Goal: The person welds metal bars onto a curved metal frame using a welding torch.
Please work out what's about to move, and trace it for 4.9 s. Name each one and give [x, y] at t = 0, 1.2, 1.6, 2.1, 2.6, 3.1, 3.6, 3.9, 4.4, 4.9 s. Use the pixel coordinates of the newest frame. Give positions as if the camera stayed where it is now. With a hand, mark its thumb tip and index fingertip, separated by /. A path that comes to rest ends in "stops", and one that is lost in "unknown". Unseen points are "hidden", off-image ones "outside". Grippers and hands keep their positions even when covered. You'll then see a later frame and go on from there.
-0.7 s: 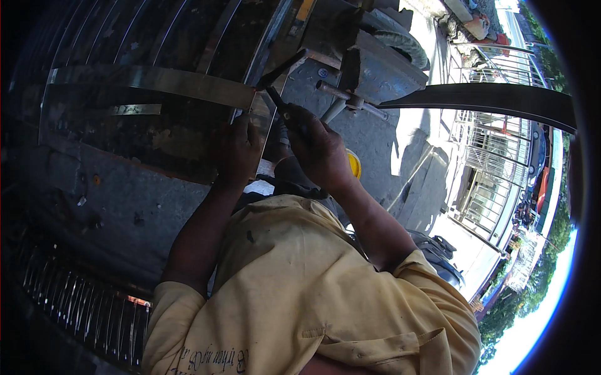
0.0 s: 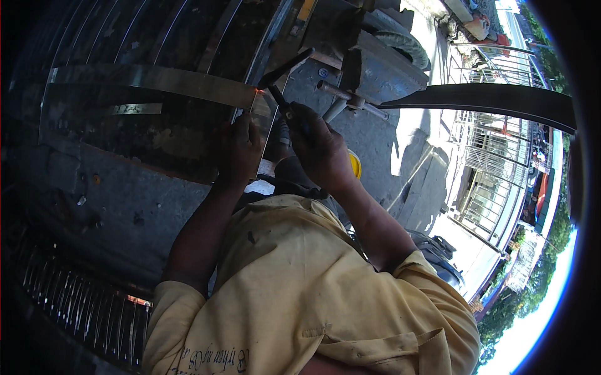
left hand: [253, 121]/[250, 118] [254, 123]/[252, 122] [255, 130]/[251, 125] [257, 125]/[253, 122] [257, 124]/[252, 122] [254, 123]/[251, 124] [252, 125]/[247, 122] [252, 124]/[247, 121] [249, 132]/[244, 140] [249, 133]/[244, 137]

